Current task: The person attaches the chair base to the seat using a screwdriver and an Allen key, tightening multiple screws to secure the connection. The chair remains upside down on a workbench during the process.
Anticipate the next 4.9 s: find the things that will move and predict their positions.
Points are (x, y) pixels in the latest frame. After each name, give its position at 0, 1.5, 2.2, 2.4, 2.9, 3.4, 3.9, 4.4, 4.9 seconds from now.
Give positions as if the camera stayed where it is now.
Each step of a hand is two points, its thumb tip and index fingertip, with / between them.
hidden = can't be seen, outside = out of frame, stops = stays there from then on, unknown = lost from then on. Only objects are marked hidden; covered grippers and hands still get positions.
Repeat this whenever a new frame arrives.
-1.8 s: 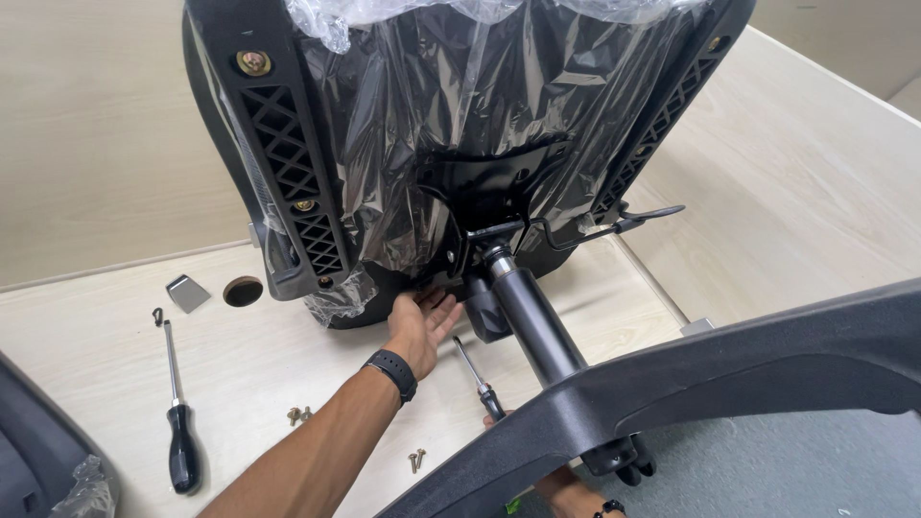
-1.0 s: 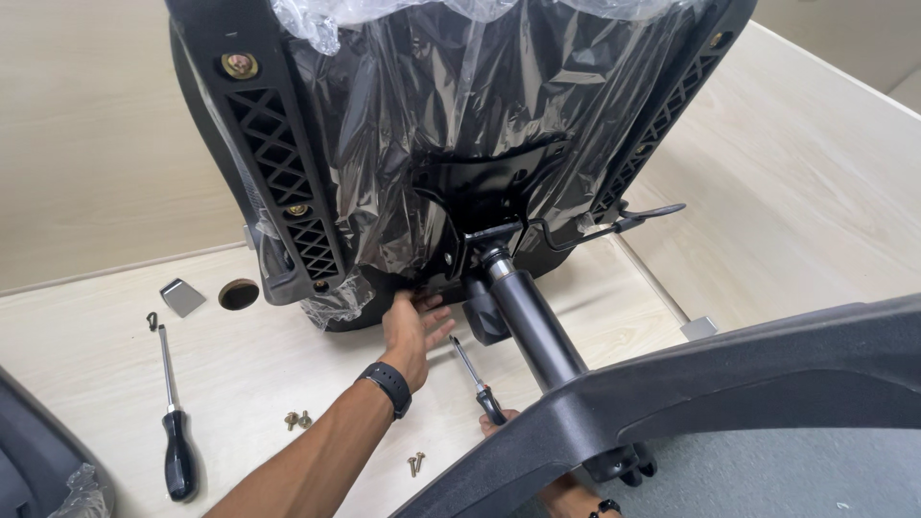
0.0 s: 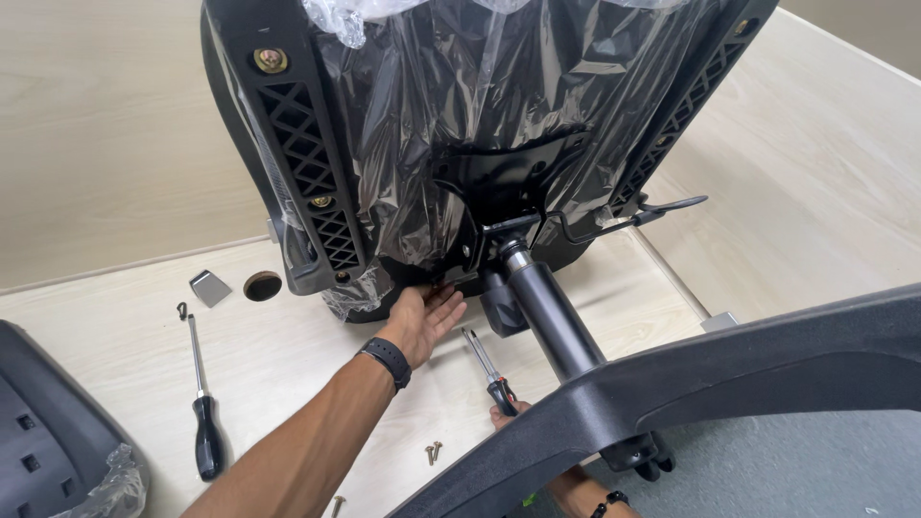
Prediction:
black-handled screwdriver: (495, 383) (497, 382) (495, 383) (498, 386) (499, 385) (503, 384) (532, 459) (605, 490) outside
brass screw: hidden hidden hidden (435, 310) (393, 369) (389, 371) (386, 381) hidden hidden
left hand: (427, 289)/(448, 287) (428, 288)/(443, 294) (422, 286)/(445, 303) (433, 306)/(434, 322) (401, 369)/(397, 365) (397, 377)/(391, 364) (380, 405)/(368, 384) outside/(450, 508) outside
right hand: (494, 413)/(496, 424) (496, 413)/(500, 433) (500, 419)/(502, 433) (498, 417)/(503, 431) (514, 422)/(509, 428) (530, 448)/(530, 454) (531, 486)/(526, 486) (608, 512)/outside outside

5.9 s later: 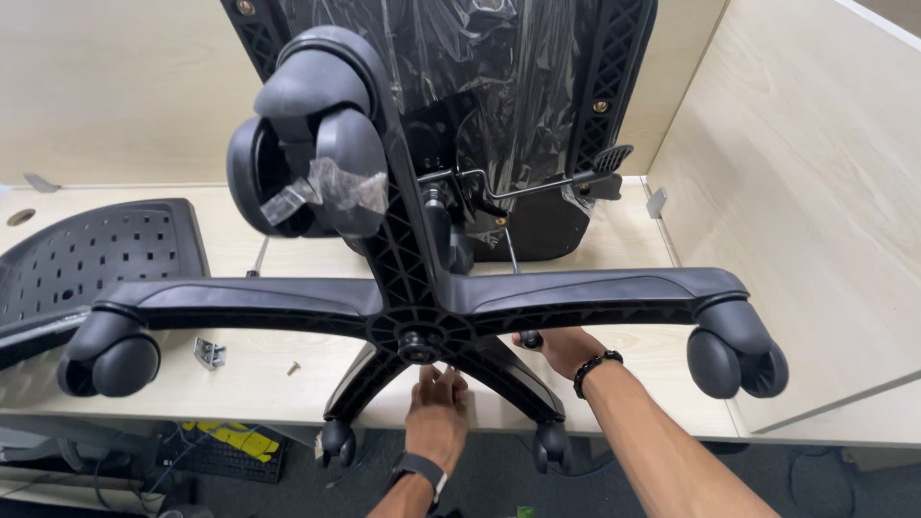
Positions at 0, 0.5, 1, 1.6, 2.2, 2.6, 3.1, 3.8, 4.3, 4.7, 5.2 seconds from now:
black-handled screwdriver: (522, 299) (501, 281) (501, 273) (504, 271) (504, 272) (505, 263) (510, 263) (511, 266) (499, 268) stops
left hand: (460, 393)/(458, 386) (475, 384)/(460, 374) (473, 381)/(450, 371) (463, 384)/(452, 371) (465, 388)/(442, 360) (477, 443)/(428, 354) (477, 437)/(428, 343) (456, 432)/(438, 378) (455, 432)/(446, 386) (455, 429)/(441, 387) (458, 430)/(446, 379)
right hand: (524, 338)/(523, 336) (515, 334)/(506, 292) (517, 334)/(509, 332) (520, 321)/(505, 298) (518, 336)/(507, 330) (514, 335)/(508, 332) (517, 328)/(513, 334) (511, 324)/(508, 314) (514, 323)/(524, 335) (491, 292)/(493, 281) (503, 287)/(491, 291)

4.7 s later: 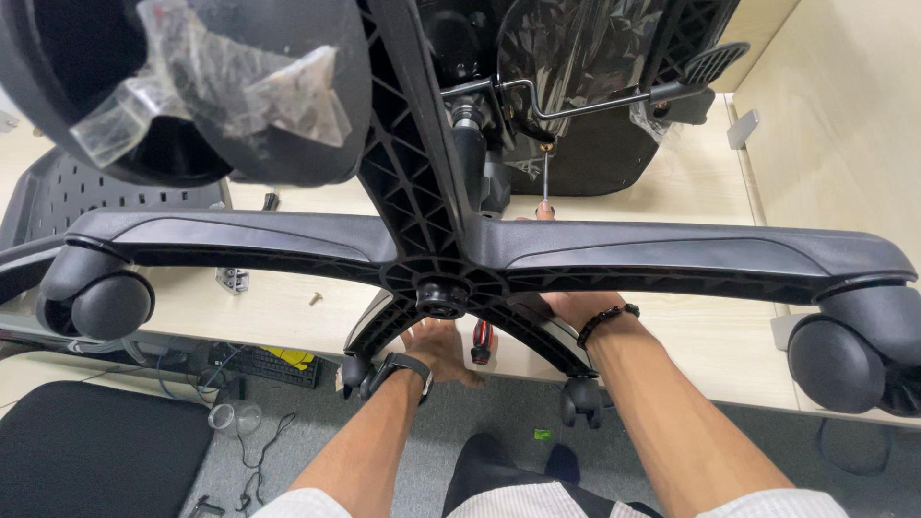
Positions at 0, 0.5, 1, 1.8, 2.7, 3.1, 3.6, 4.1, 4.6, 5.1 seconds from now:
black-handled screwdriver: (545, 210) (542, 211) (551, 214) (560, 215) (559, 213) (555, 211) (561, 214) (560, 214) (567, 214) (556, 196)
left hand: (476, 390)/(464, 343) (479, 391)/(469, 335) (482, 394)/(473, 337) (478, 396)/(465, 328) (475, 391)/(469, 338) (479, 395)/(469, 337) (479, 393)/(451, 314) (480, 397)/(459, 316) (475, 396)/(459, 315) (479, 400)/(451, 301)
right hand: (525, 245)/(528, 231) (539, 239)/(525, 242) (559, 227)/(545, 225) (571, 224)/(549, 230) (539, 246)/(548, 258) (570, 223)/(551, 225) (551, 244)/(543, 224) (552, 217)/(542, 238) (583, 216)/(545, 211) (553, 242)/(560, 235)

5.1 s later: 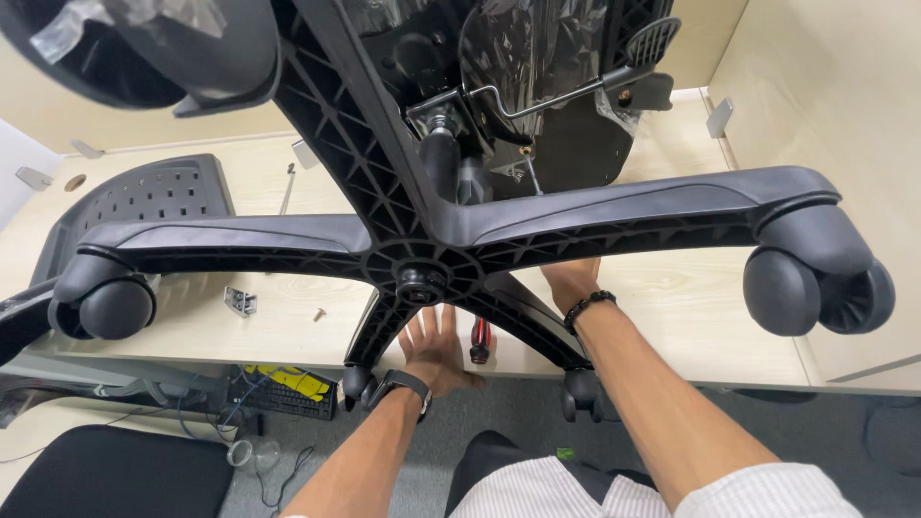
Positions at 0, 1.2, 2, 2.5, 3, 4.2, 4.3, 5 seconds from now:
black-handled screwdriver: (538, 190) (558, 253) (552, 218) (549, 196) (541, 212) (531, 208) (532, 209) (537, 218)
brass screw: (525, 150) (528, 169) hidden hidden (544, 130) hidden hidden hidden
right hand: (539, 234)/(546, 227) (567, 229)/(568, 238) (554, 249)/(547, 235) (551, 205)/(533, 228) (550, 196)/(532, 227) (536, 183)/(513, 214) (535, 194)/(515, 221) (522, 231)/(532, 243)

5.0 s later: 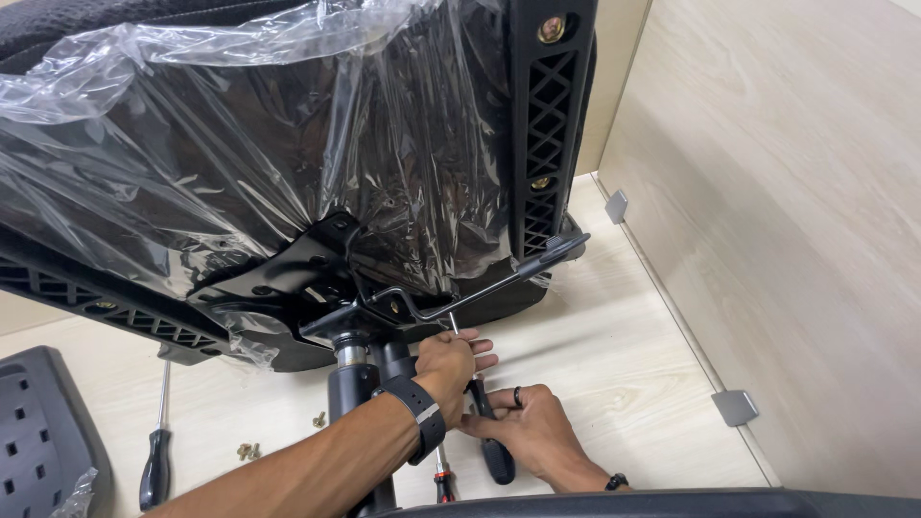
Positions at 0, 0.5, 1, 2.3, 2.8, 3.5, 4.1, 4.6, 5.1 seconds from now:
left hand: (454, 348)/(476, 338) (457, 342)/(475, 334) (453, 341)/(472, 333) (466, 338)/(468, 324) (469, 340)/(469, 324) (464, 320)/(467, 318) (465, 330)/(480, 344) (469, 333)/(480, 335) (466, 327)/(473, 328)
right hand: (466, 423)/(479, 426) (481, 416)/(479, 426) (482, 400)/(457, 427) (484, 408)/(451, 429) (477, 400)/(488, 422) (479, 407)/(483, 423) (484, 398)/(482, 415) (497, 399)/(475, 419) (504, 393)/(480, 426)

